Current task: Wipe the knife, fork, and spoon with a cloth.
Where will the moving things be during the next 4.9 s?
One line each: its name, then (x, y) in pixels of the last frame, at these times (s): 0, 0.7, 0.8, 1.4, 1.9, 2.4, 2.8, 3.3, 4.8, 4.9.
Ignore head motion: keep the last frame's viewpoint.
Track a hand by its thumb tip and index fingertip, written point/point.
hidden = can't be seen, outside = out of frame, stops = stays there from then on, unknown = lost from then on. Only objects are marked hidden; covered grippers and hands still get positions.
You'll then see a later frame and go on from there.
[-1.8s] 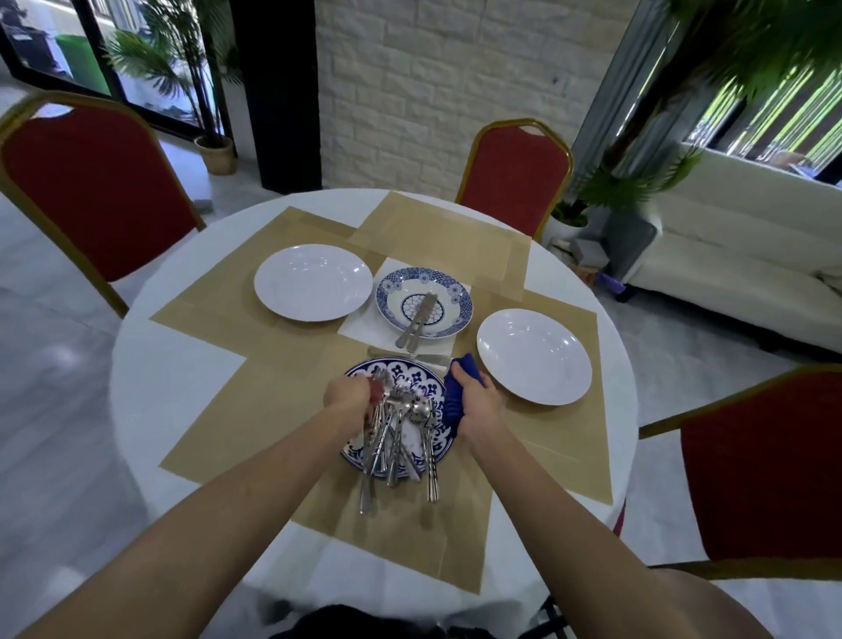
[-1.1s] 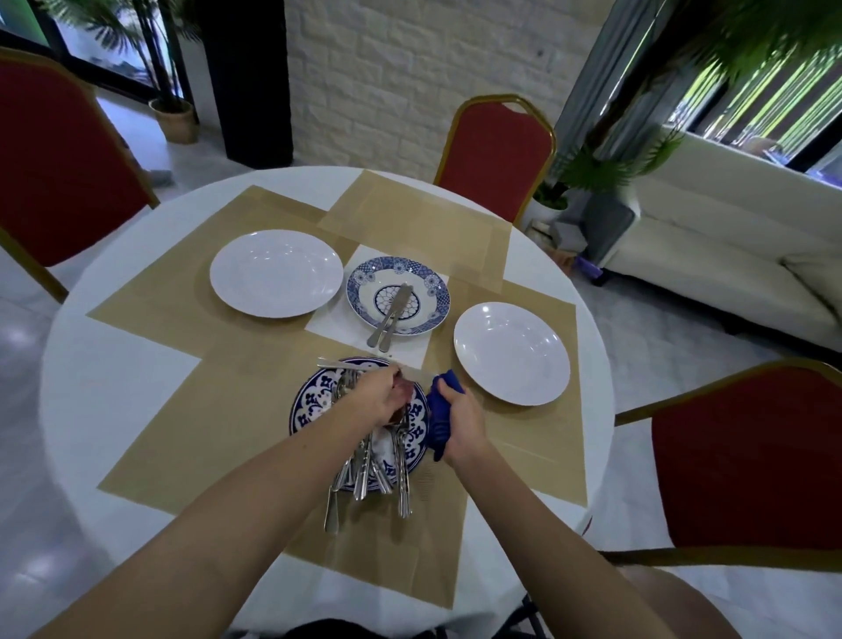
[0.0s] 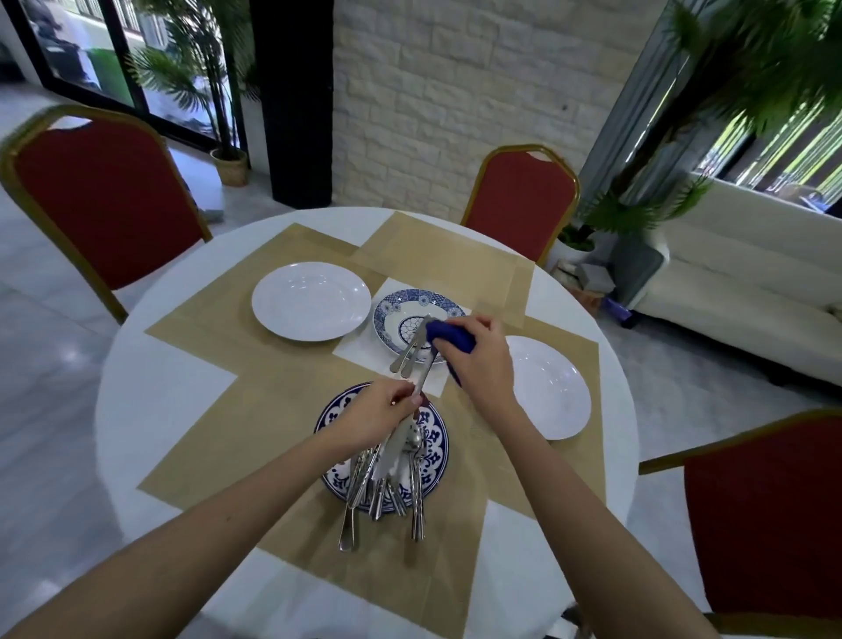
blue cloth: (449, 339) (440, 368) (448, 367) (486, 347) (499, 402) (469, 422) (465, 420) (447, 423) (399, 386) (417, 368)
silver table knife: (409, 411) (414, 392) (413, 390) (441, 345) (412, 324) (408, 340) stops
silver fork: hidden hidden hidden hidden hidden hidden hidden (365, 450) (379, 417) (387, 411)
left hand: (421, 391)/(423, 407) (421, 391)/(424, 412) (415, 392)/(421, 413) (438, 345)/(453, 354) (418, 325)/(416, 344) (398, 339)/(393, 349) (402, 353)/(405, 349) (373, 452)/(358, 441) (382, 404)/(395, 410) (384, 406)/(397, 414)
right hand: (434, 341)/(441, 323) (425, 358)/(437, 342) (433, 355)/(444, 339) (480, 324)/(501, 317) (496, 381)/(494, 381) (464, 403)/(466, 402) (464, 399)/(461, 405) (444, 405)/(445, 415) (390, 388)/(393, 365) (409, 368)/(416, 350)

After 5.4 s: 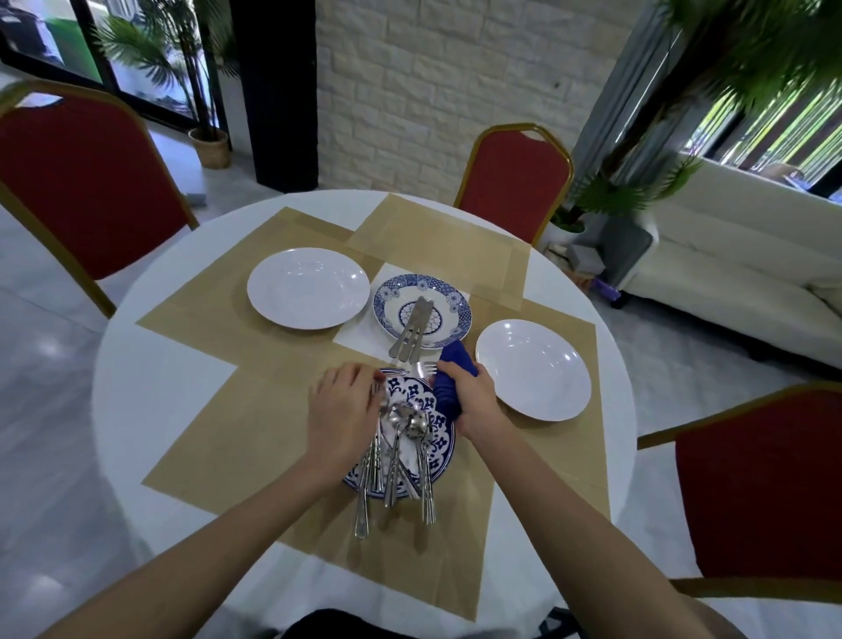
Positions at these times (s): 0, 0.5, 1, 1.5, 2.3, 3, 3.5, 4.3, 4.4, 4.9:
blue cloth: (451, 375) (419, 397) (436, 351) (460, 360) (454, 375) (424, 404) (454, 358) (488, 409) (490, 413) (465, 404)
silver fork: (392, 372) (355, 353) (410, 389) (421, 398) (407, 403) (358, 351) (415, 398) (419, 328) (426, 328) (428, 322)
left hand: (382, 391)/(378, 379) (371, 363)/(379, 366) (410, 397)/(413, 412) (409, 412)/(420, 407) (395, 413)/(404, 423) (359, 345)/(381, 351) (420, 388)/(423, 410) (429, 326)/(424, 330) (429, 330)/(425, 329) (380, 420)/(355, 431)
right hand: (433, 366)/(448, 362) (405, 377)/(417, 372) (421, 352)/(427, 334) (444, 340)/(451, 333) (439, 355)/(448, 346) (414, 376)/(425, 377) (446, 353)/(452, 338) (491, 389)/(491, 382) (494, 392)/(493, 385) (469, 381)/(468, 388)

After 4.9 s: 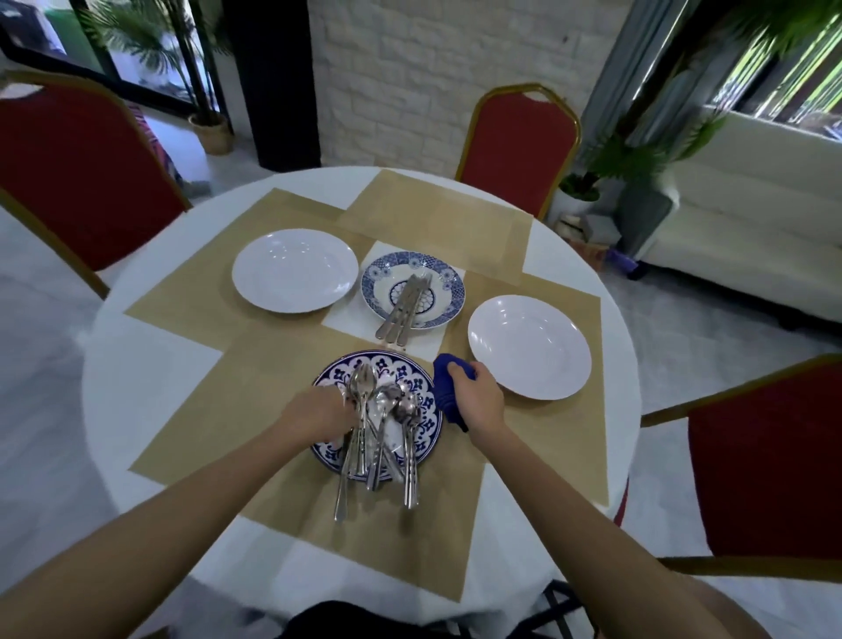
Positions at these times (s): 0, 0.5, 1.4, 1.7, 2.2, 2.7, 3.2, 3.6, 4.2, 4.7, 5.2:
blue cloth: (449, 386) (408, 414) (355, 359) (400, 335) (444, 335) (411, 360) (456, 337) (455, 357) (456, 351) (475, 344) (459, 353)
silver spoon: hidden (317, 421) (325, 393) (371, 384) (420, 399) (420, 413) (419, 386) (427, 371) (446, 382) (452, 384) (432, 368)
left hand: (361, 404)/(336, 415) (322, 426)/(306, 443) (324, 381)/(337, 395) (359, 380)/(373, 393) (393, 398)/(407, 397) (403, 401)/(408, 440) (401, 388)/(394, 389) (411, 356)/(436, 378) (435, 374)/(443, 381) (427, 390)/(438, 391) (415, 367)/(411, 390)
right hand: (452, 362)/(452, 369) (407, 390)/(417, 387) (346, 354)/(351, 331) (397, 335)/(401, 316) (439, 334)/(440, 312) (399, 365)/(401, 336) (441, 325)/(453, 301) (436, 362)/(447, 334) (443, 351)/(443, 325) (457, 332)/(459, 316) (441, 349)/(442, 326)

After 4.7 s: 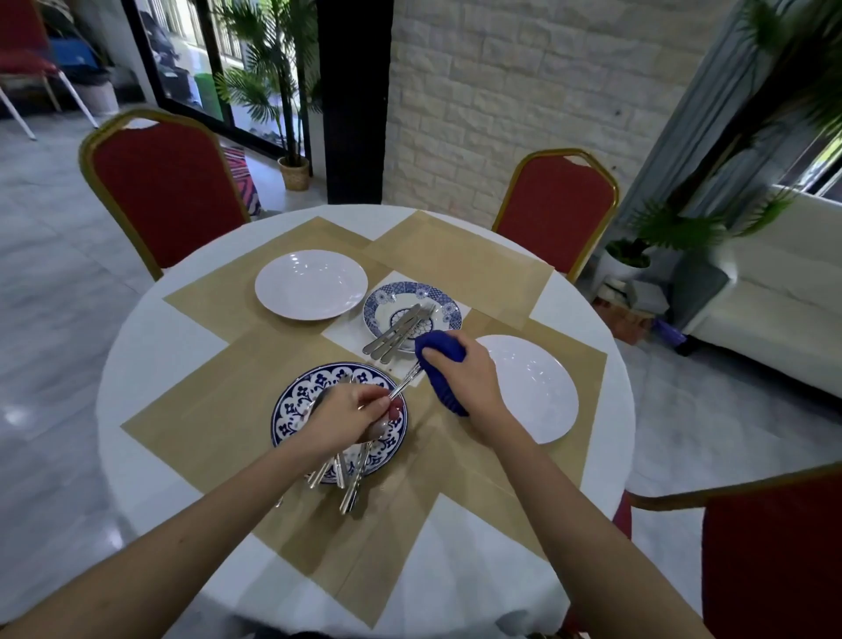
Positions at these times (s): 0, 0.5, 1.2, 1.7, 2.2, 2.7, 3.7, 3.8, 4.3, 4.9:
blue cloth: (439, 365) (423, 371) (452, 342) (456, 384) (460, 406) (426, 415) (421, 390) (407, 378) (388, 346) (390, 354)
silver spoon: (397, 391) (383, 372) (395, 328) (407, 315) (403, 324) (410, 330) stops
silver spoon and fork bunch: (358, 469) (358, 469) (358, 469) (358, 469) (358, 469) (358, 469) (358, 414) (356, 411) (344, 400) (351, 384)
left hand: (385, 400)/(397, 403) (380, 377)/(373, 398) (398, 346)/(401, 356) (408, 329)/(418, 336) (408, 325)/(404, 340) (366, 413)/(353, 424) (352, 411)/(361, 421) (355, 398)/(364, 412) (358, 375)/(360, 389) (358, 373)/(358, 390)
right hand: (422, 349)/(430, 336) (405, 363)/(412, 343) (442, 331)/(457, 321) (451, 366)/(462, 359) (459, 384)/(451, 382) (417, 394)/(421, 396) (419, 365)/(422, 363) (397, 360)/(405, 346) (382, 341)/(385, 326) (381, 355)/(388, 338)

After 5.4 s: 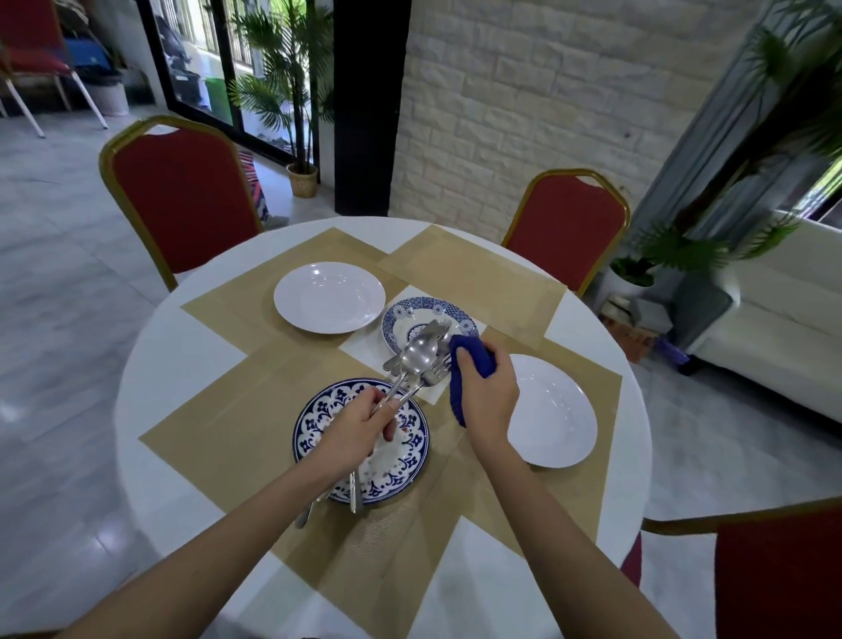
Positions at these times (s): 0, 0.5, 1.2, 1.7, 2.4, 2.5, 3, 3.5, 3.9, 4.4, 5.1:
blue cloth: (466, 369) (449, 383) (425, 387) (434, 384) (414, 405) (429, 392) (474, 414) (440, 431) (439, 434) (426, 430) (416, 438)
silver spoon and fork bunch: (387, 402) (397, 403) (404, 422) (403, 430) (385, 430) (385, 427) (391, 373) (400, 339) (398, 329) (400, 342) (400, 342)
left hand: (397, 396)/(395, 413) (404, 406)/(388, 419) (410, 406)/(413, 428) (413, 416)/(409, 443) (394, 408)/(402, 435) (394, 412)/(401, 441) (389, 365)/(399, 385) (403, 336)/(402, 350) (401, 332)/(396, 343) (378, 371)/(380, 370) (360, 434)/(358, 438)
right hand: (466, 348)/(478, 339) (432, 369)/(457, 368) (413, 383)/(421, 369) (422, 380)/(431, 366) (401, 406)/(405, 386) (416, 390)/(423, 374) (468, 384)/(468, 391) (433, 401)/(438, 410) (432, 404)/(439, 412) (424, 404)/(420, 411) (408, 406)/(412, 405)

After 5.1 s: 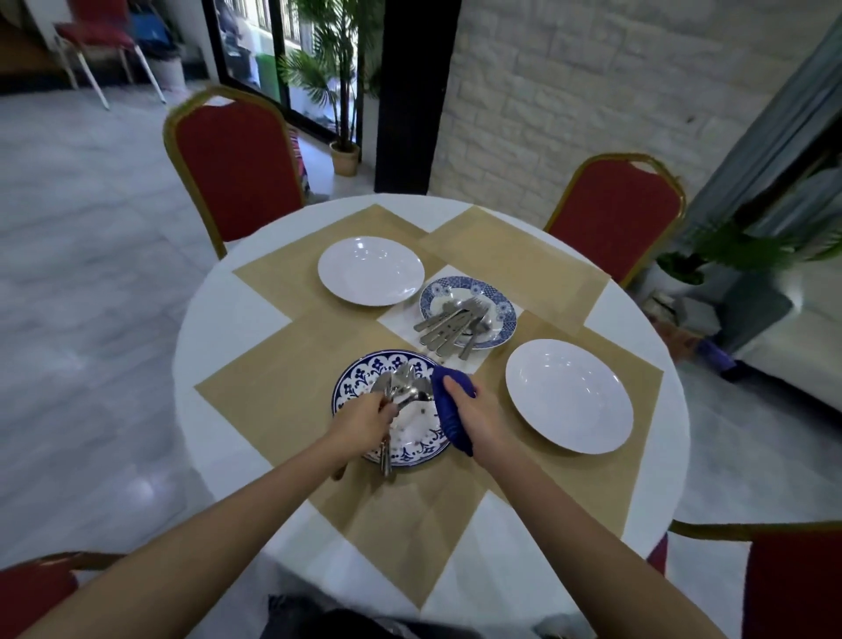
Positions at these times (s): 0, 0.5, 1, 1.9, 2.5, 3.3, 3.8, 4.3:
blue cloth: (450, 407) (457, 354) (474, 345) (509, 349) (503, 347) (482, 377) (499, 352) (478, 353)
silver spoon: (392, 410) (426, 387) (430, 388) (451, 379) (454, 379) (414, 357) (441, 366) (458, 382)
left hand: (397, 398)/(394, 402) (424, 384)/(435, 390) (424, 375)/(438, 389) (445, 372)/(453, 399) (452, 377)/(459, 404) (436, 356)/(447, 376) (447, 359)/(461, 375) (458, 379)/(468, 402)
right hand: (445, 375)/(447, 376) (446, 352)/(454, 337) (464, 333)/(471, 323) (509, 328)/(521, 320) (492, 332)/(500, 320) (479, 353)/(490, 354) (486, 336)/(498, 323) (463, 355)/(473, 337)

